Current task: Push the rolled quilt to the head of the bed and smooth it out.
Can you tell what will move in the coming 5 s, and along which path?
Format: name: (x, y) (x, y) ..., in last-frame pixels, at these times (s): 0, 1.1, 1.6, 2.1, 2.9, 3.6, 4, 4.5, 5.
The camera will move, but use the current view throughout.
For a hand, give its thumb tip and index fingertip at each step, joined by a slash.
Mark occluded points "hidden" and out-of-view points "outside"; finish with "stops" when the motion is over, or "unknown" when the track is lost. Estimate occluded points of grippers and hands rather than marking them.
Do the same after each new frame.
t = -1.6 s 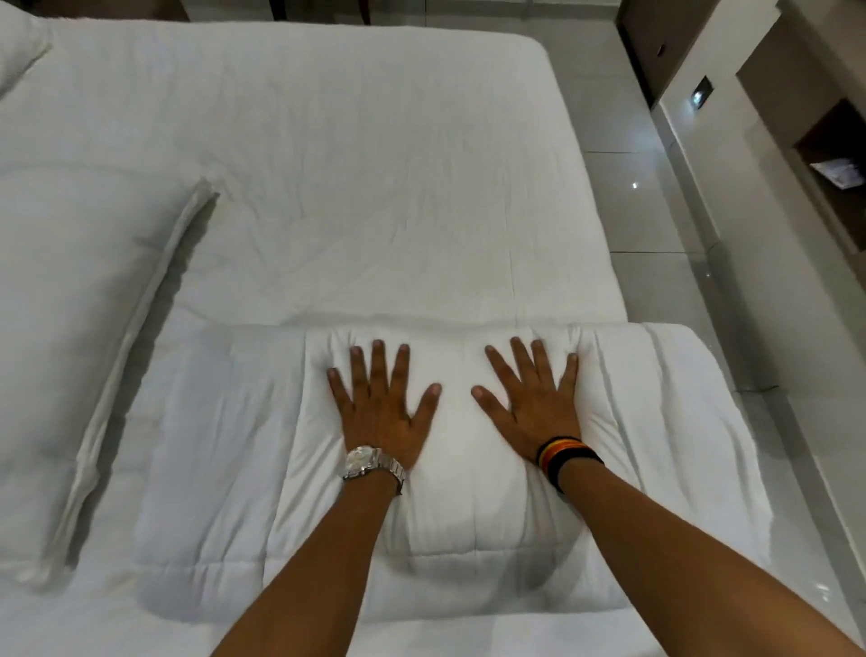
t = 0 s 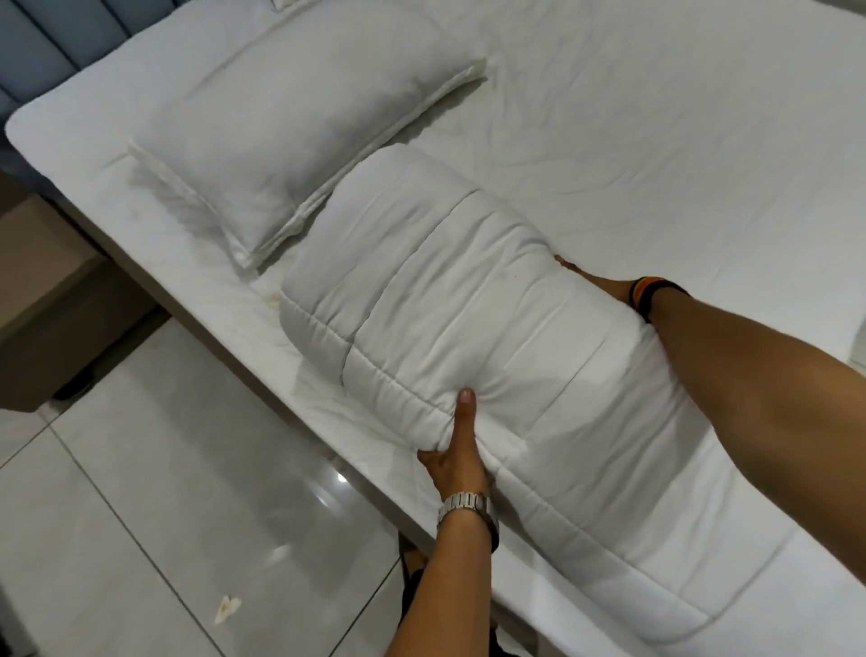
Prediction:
rolled white quilt: (534, 379) (54, 70) outside outside (113, 29) (125, 22) stops
white striped pillow: (298, 115) (298, 115) (298, 115) (298, 115) (298, 115) (298, 115) (275, 103) (198, 27) outside
left hand: (466, 388)/(427, 432) outside outside outside (102, 27)/(94, 7) (150, 18)/(169, 5) (225, 46)/(238, 59) outside outside

